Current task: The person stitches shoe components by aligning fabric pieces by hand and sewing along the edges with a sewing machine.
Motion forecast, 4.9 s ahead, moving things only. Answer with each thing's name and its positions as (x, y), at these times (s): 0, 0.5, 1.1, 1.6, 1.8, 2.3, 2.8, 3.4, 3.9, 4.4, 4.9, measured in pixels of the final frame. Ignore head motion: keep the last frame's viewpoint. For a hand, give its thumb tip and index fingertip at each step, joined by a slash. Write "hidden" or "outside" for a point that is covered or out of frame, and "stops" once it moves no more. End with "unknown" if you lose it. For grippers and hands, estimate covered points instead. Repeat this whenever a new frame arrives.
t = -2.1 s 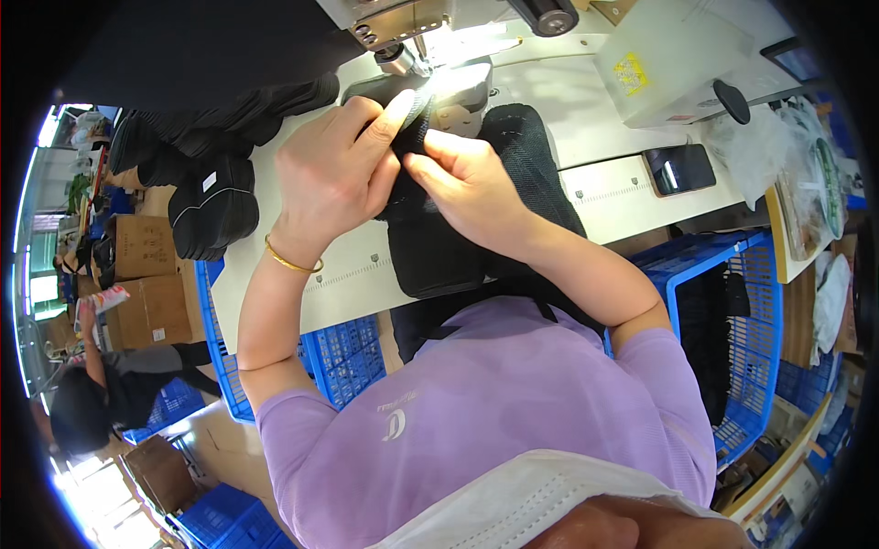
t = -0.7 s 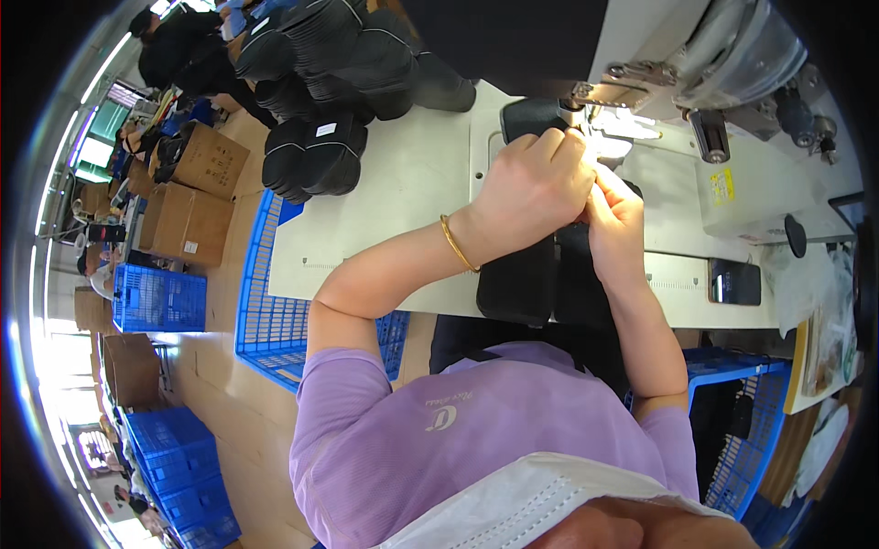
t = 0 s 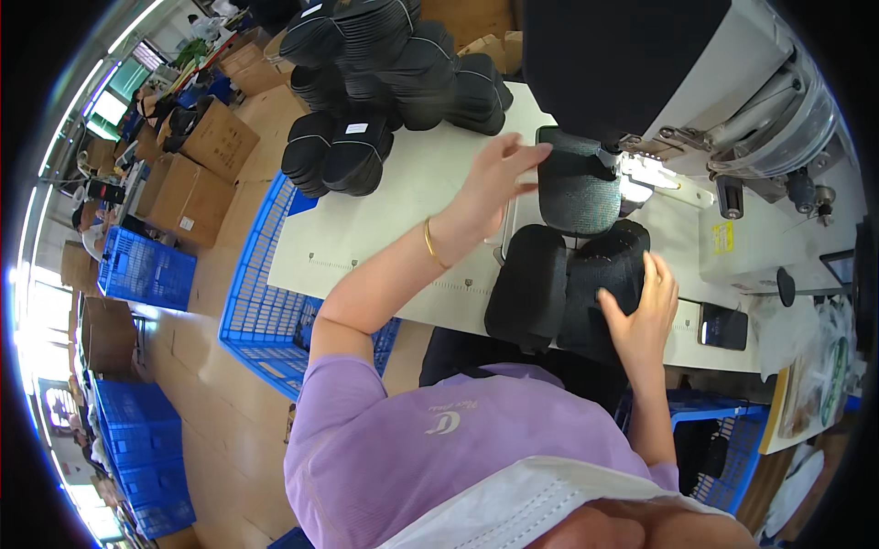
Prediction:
black fabric tongue lining: (526, 284) (526, 284) (552, 280) (544, 268) (545, 245) (558, 235) (554, 235) (552, 225) (563, 205) (578, 184) (584, 180)
black mesh tongue panel: (604, 281) (618, 281) (616, 284) (627, 289) (649, 289) hidden hidden (614, 223) hidden hidden hidden
left hand: (532, 139)/(514, 116) (549, 202)/(533, 153) (552, 291)/(548, 239) (552, 261)/(548, 238) (555, 237)/(559, 218) (561, 224)/(558, 207) (556, 225)/(553, 200) (538, 212)/(538, 184) (557, 189)/(551, 157) (577, 143)/(573, 131) (587, 213)/(583, 154)
right hand: (616, 291)/(648, 255) (612, 304)/(649, 274) (620, 298)/(648, 271) (648, 288)/(660, 288) (673, 286)/(681, 281) (598, 280)/(596, 272) (596, 282)/(595, 273) (586, 286)/(597, 284) (597, 262)/(584, 254) (612, 217)/(598, 210) (609, 219)/(600, 207)

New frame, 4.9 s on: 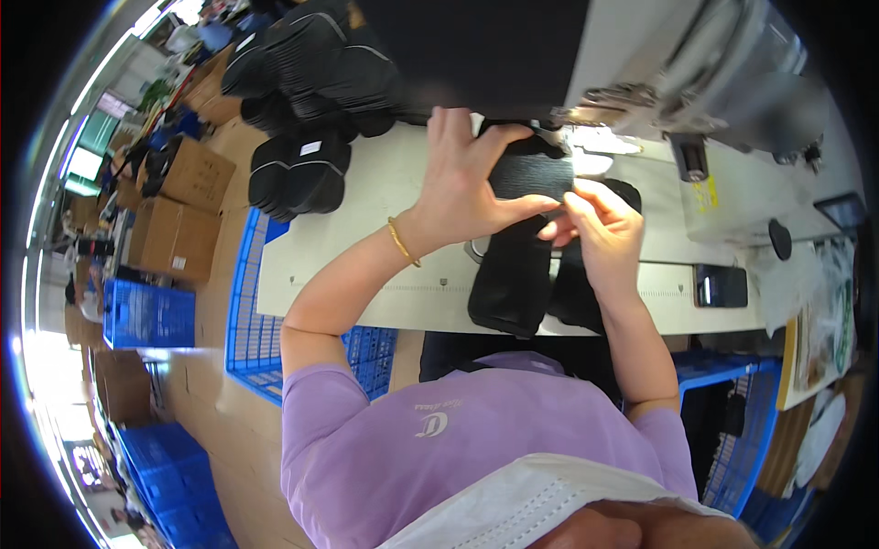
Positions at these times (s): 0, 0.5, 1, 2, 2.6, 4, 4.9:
black fabric tongue lining: (525, 162) (522, 145) (522, 150) (516, 130) (506, 122) (498, 159) (519, 186)
left hand: (540, 194)/(521, 134) (526, 206)/(542, 179) (524, 207)/(549, 181) (521, 186)/(549, 160) (529, 172)/(550, 157) (525, 217)/(559, 180) (526, 241)/(554, 225)
right hand: (565, 195)/(555, 184) (561, 192)/(548, 179) (541, 219)/(522, 189) (528, 209)/(517, 163) (532, 202)/(524, 154) (551, 215)/(528, 198) (565, 236)/(550, 250)

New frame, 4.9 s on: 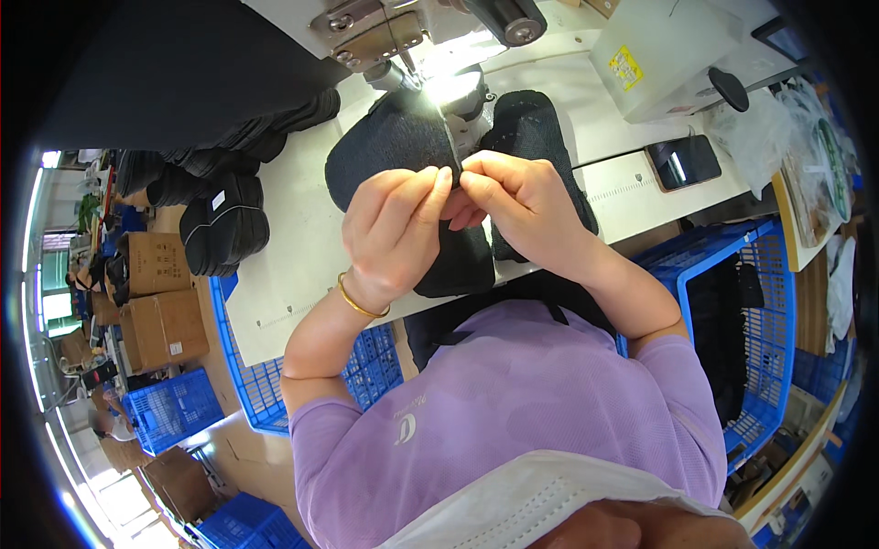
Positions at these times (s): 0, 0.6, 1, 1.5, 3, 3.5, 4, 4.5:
black fabric tongue lining: (393, 148) (392, 143) (365, 124) (326, 119) (397, 145) (395, 143) (372, 113) (405, 133)
left hand: (429, 200)/(444, 172) (416, 179)/(423, 157) (405, 154)/(420, 135) (398, 132)/(405, 102) (378, 172)/(392, 133) (426, 190)/(433, 150) (423, 158)/(422, 132) (377, 135)/(327, 97)
right hand: (464, 178)/(458, 199) (459, 179)/(462, 202) (447, 142)/(444, 168) (449, 128)/(436, 151) (435, 182)/(425, 176) (444, 179)/(423, 179) (434, 145)/(422, 162) (458, 142)/(439, 144)

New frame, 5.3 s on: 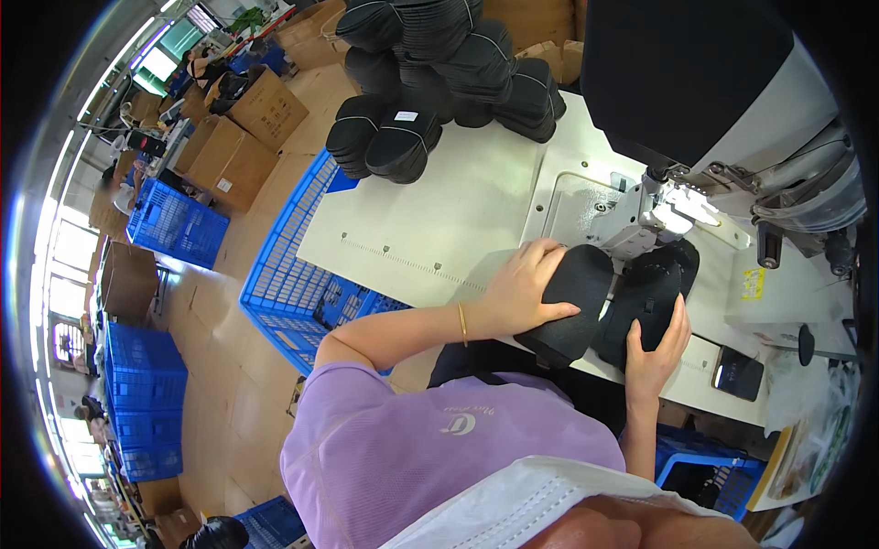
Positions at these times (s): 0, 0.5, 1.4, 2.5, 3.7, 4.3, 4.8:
black fabric tongue lining: (569, 299) (613, 273) (617, 246) (649, 223) (661, 196) (645, 178) (650, 199)
black mesh tongue panel: (646, 305) (645, 278) (626, 228) hidden hidden hidden hidden
left hand: (573, 310)/(565, 250) (594, 273)/(603, 253) (589, 232)/(591, 198) (612, 238)/(633, 201) (605, 224)/(635, 211) (623, 220)/(638, 209) (609, 192)/(632, 182)
right hand: (641, 325)/(679, 295) (654, 297)/(653, 282) (628, 301)/(629, 284) (637, 247)/(631, 231) (603, 239)/(607, 196) (607, 245)/(614, 196) (616, 249)/(614, 208)

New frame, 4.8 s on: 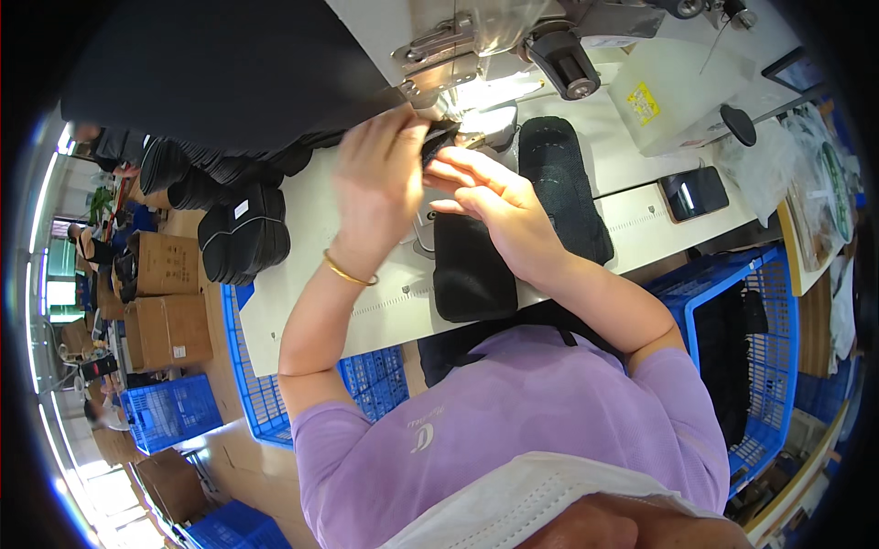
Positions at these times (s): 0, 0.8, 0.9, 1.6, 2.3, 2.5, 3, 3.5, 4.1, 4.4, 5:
black fabric tongue lining: (419, 135) (419, 169) (421, 168) (421, 172) (377, 143) (358, 143) (371, 139) (415, 125) (426, 167) (431, 171) (409, 141)
left hand: (415, 144)/(425, 120) (448, 211)/(461, 183) (448, 213)/(462, 187) (458, 214)/(465, 196) (438, 172)/(446, 146) (434, 162)/(442, 133) (436, 157)/(442, 131) (393, 158)/(414, 117) (434, 190)/(451, 159) (448, 220)/(462, 181) (455, 180)/(465, 146)
right hand: (459, 189)/(434, 153) (486, 202)/(461, 205) (487, 202)/(465, 210) (489, 204)/(489, 226) (479, 152)/(464, 174) (483, 159)/(467, 176) (486, 164)/(470, 180) (499, 200)/(487, 214) (442, 211)/(425, 214) (474, 210)/(453, 204) (469, 174)/(459, 190)

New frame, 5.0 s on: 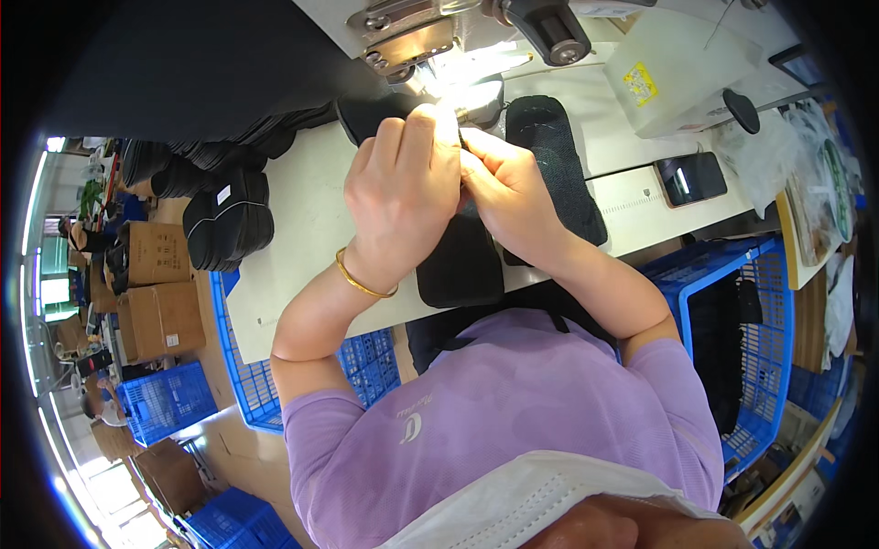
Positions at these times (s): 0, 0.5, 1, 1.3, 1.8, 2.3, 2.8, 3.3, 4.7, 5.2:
black fabric tongue lining: (387, 118) (415, 136) (401, 181) (441, 267) (457, 270) (436, 254) (455, 265) (456, 266) (407, 164) (392, 146)
black mesh tongue panel: hidden hidden (401, 181) (441, 267) (457, 270) (436, 254) (455, 265) (456, 266) (407, 164) (392, 146)
left hand: (436, 158)/(446, 122) (445, 173)/(440, 123) (395, 177)/(391, 163) (419, 265)/(401, 209) (439, 278)/(415, 214) (420, 248)/(404, 199) (444, 256)/(432, 199) (446, 255)/(435, 200) (413, 111)/(413, 102) (437, 194)/(448, 167)
right hand: (451, 151)/(441, 169) (454, 149)/(435, 157) (425, 236)/(419, 217) (481, 231)/(486, 183) (492, 234)/(487, 197) (516, 222)/(512, 186) (508, 239)/(493, 213) (504, 232)/(496, 210) (466, 161)/(462, 179) (474, 164)/(470, 197)

